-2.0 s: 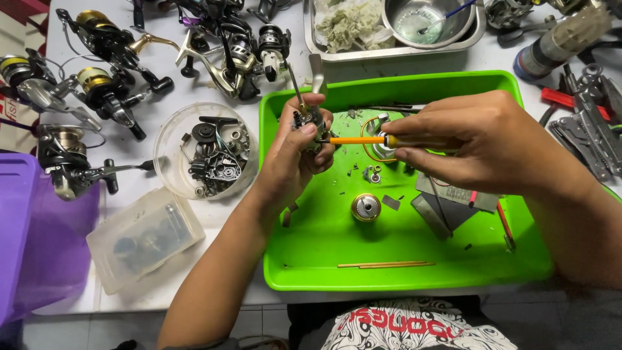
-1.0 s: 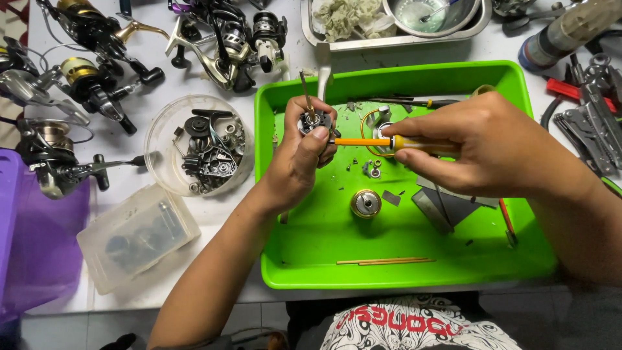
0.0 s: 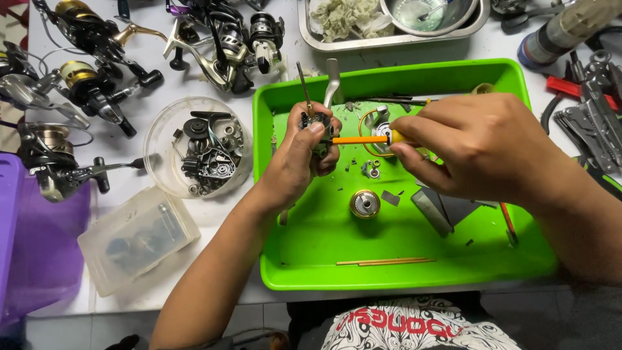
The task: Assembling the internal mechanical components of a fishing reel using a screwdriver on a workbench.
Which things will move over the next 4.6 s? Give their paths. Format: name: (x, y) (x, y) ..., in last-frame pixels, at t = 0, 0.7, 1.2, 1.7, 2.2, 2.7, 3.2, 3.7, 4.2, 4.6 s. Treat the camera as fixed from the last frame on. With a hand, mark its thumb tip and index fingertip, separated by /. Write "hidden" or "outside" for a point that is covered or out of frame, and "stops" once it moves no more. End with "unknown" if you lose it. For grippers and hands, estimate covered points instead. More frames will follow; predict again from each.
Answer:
orange and yellow screwdriver: (393, 138) (392, 135) (404, 126) (402, 126) (403, 134) (400, 136) (400, 130) (399, 130) (395, 129) (395, 127)
left hand: (320, 128)/(328, 118) (319, 122)/(328, 115) (306, 123)/(344, 113) (291, 113)/(341, 131) (308, 127)/(327, 118) (308, 131)/(320, 136) (307, 124)/(320, 126) (305, 122)/(316, 115) (300, 118)/(310, 107) (301, 117)/(299, 148)
right hand: (397, 142)/(404, 136) (395, 138)/(395, 124) (405, 144)/(400, 114) (412, 140)/(398, 116) (414, 147)/(398, 132) (409, 151)/(387, 133) (402, 137)/(404, 123) (409, 134)/(415, 128) (393, 140)/(402, 121) (393, 130)/(397, 118)

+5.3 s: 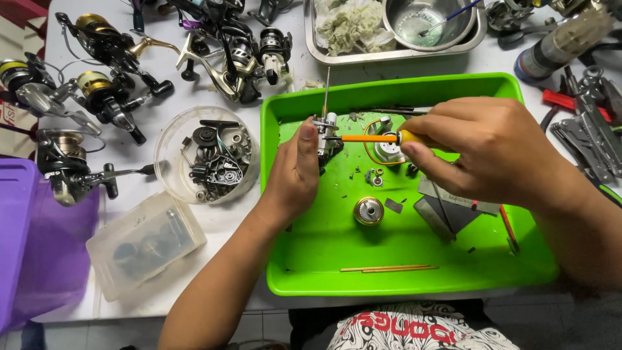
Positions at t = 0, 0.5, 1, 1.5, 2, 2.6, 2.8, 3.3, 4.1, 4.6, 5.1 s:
silver fishing reel body: (326, 134) (333, 138) (338, 141) (337, 143) (335, 141) (334, 141) (335, 142) stops
orange and yellow screwdriver: (399, 138) (416, 137) (417, 142) (412, 144) (411, 145) (407, 141) (409, 146) stops
left hand: (310, 132)/(315, 120) (324, 140)/(324, 117) (331, 143)/(340, 136) (329, 142)/(333, 129) (326, 142)/(333, 132) (322, 138)/(334, 132) (327, 137)/(336, 157) (329, 144)/(328, 136) (331, 144)/(336, 149) (330, 144)/(333, 139) (331, 143)/(338, 148)
right hand: (404, 147)/(408, 134) (424, 146)/(422, 131) (432, 146)/(421, 138) (422, 162)/(410, 134) (420, 159)/(413, 137) (412, 160)/(412, 134) (417, 153)/(417, 158) (420, 159)/(417, 146) (422, 160)/(403, 139) (422, 158)/(405, 134) (417, 156)/(414, 138)

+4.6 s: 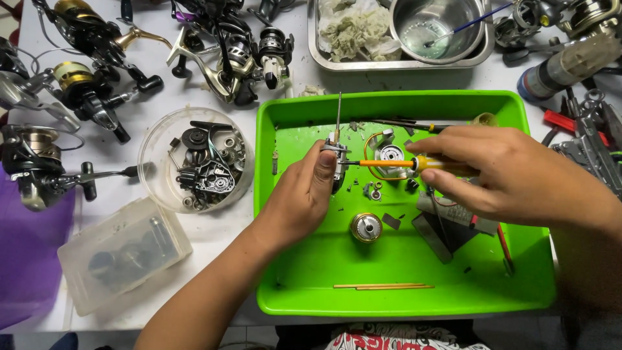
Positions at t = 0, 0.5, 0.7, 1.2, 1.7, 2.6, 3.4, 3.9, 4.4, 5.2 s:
silver fishing reel body: (336, 158) (338, 158) (341, 160) (339, 157) (339, 160) (337, 159) (338, 162) (323, 155) (323, 144) (315, 135)
orange and yellow screwdriver: (414, 164) (413, 164) (412, 163) (393, 157) (393, 163) (396, 145) (395, 161) (386, 184) (483, 104) (425, 144)
left hand: (331, 158)/(331, 149) (332, 157)/(337, 159) (334, 160)/(339, 161) (336, 158)/(337, 169) (332, 156)/(331, 174) (351, 169)/(336, 149) (349, 171)/(339, 167) (312, 145)/(332, 148) (311, 145)/(313, 111) (318, 158)/(303, 100)
right hand: (426, 178)/(409, 151) (420, 174)/(418, 156) (407, 176)/(408, 160) (399, 155)/(397, 153) (403, 152)/(403, 162) (351, 164)/(359, 168) (359, 164)/(363, 168) (372, 192)/(372, 178) (459, 102)/(430, 98) (394, 161)/(375, 136)

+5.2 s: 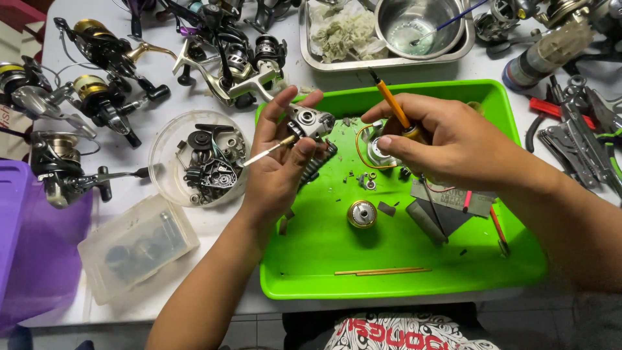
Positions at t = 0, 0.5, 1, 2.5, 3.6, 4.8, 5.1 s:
silver fishing reel body: (307, 123) (331, 145) (333, 142) (309, 78) (331, 86) (322, 105) (327, 109)
orange and yellow screwdriver: (408, 126) (384, 134) (385, 134) (393, 123) (404, 123) (387, 120) (395, 124)
left hand: (310, 143)/(295, 93) (342, 172)/(302, 144) (337, 170)/(316, 106) (325, 99)/(287, 72) (360, 114)/(314, 80) (358, 130)/(306, 107) (364, 134)/(310, 110)
right hand: (380, 144)/(363, 123) (350, 144)/(344, 143) (351, 147)/(345, 143) (390, 142)/(369, 107) (404, 126)/(387, 126) (393, 138)/(379, 107) (404, 138)/(380, 109)

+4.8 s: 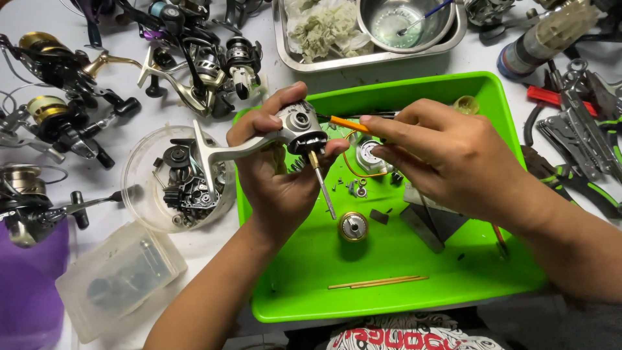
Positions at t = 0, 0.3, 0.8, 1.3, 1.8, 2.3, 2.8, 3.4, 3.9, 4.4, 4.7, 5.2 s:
silver fishing reel body: (297, 126) (303, 131) (315, 98) (308, 105) (300, 135) (290, 144) (289, 146) (290, 145) (290, 146) (285, 148) (282, 148) (276, 143)
orange and yellow screwdriver: (373, 131) (382, 136) (414, 115) (402, 116) (398, 154) (382, 156) (382, 152) (377, 149) (377, 148) (383, 151) (380, 149) (374, 144)
left hand: (341, 150)/(279, 131) (347, 156)/(284, 135) (361, 137)/(285, 100) (351, 136)/(287, 110) (344, 167)/(276, 140) (331, 170)/(269, 150) (328, 169)/(268, 150) (329, 171)/(270, 150) (329, 170)/(269, 149) (325, 172)/(262, 151) (322, 171)/(259, 151) (315, 169)/(253, 147)
right hand: (381, 150)/(363, 119) (392, 151)/(365, 121) (416, 127)/(385, 99) (411, 123)/(377, 105) (406, 161)/(360, 137) (387, 167)/(358, 144) (386, 164)/(367, 143) (383, 165)/(368, 143) (383, 165)/(367, 140) (392, 167)/(368, 135) (383, 164)/(370, 143) (375, 160)/(369, 131)

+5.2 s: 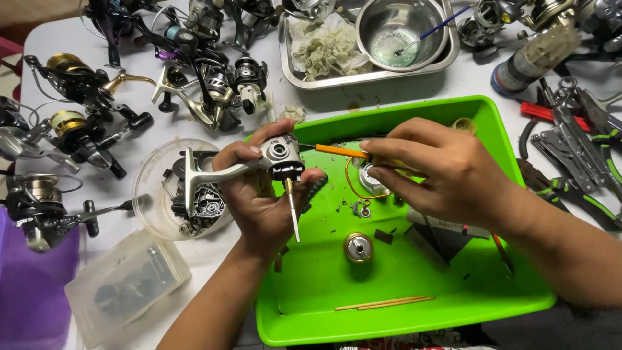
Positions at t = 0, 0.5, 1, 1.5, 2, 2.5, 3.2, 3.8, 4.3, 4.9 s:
silver fishing reel body: (278, 156) (276, 155) (275, 156) (276, 157) (280, 161) (286, 167) (279, 154) (281, 153) (324, 179) (304, 143)
orange and yellow screwdriver: (370, 157) (371, 158) (371, 161) (373, 160) (377, 161) (379, 165) (386, 159) (390, 159) (446, 117) (429, 120)
left hand: (314, 179)/(257, 159) (312, 180)/(254, 158) (311, 180)/(253, 161) (312, 181)/(256, 159) (318, 184)/(259, 163) (322, 193)/(263, 170) (282, 175)/(260, 143) (286, 175)/(265, 144) (348, 204)/(326, 156) (302, 172)/(282, 115)
right hand: (371, 171)/(365, 144) (386, 169)/(364, 145) (381, 173)/(366, 152) (381, 181)/(361, 141) (389, 175)/(363, 147) (378, 181)/(370, 160) (384, 174)/(376, 153) (393, 169)/(383, 154) (428, 124)/(430, 103) (423, 141)/(423, 115)

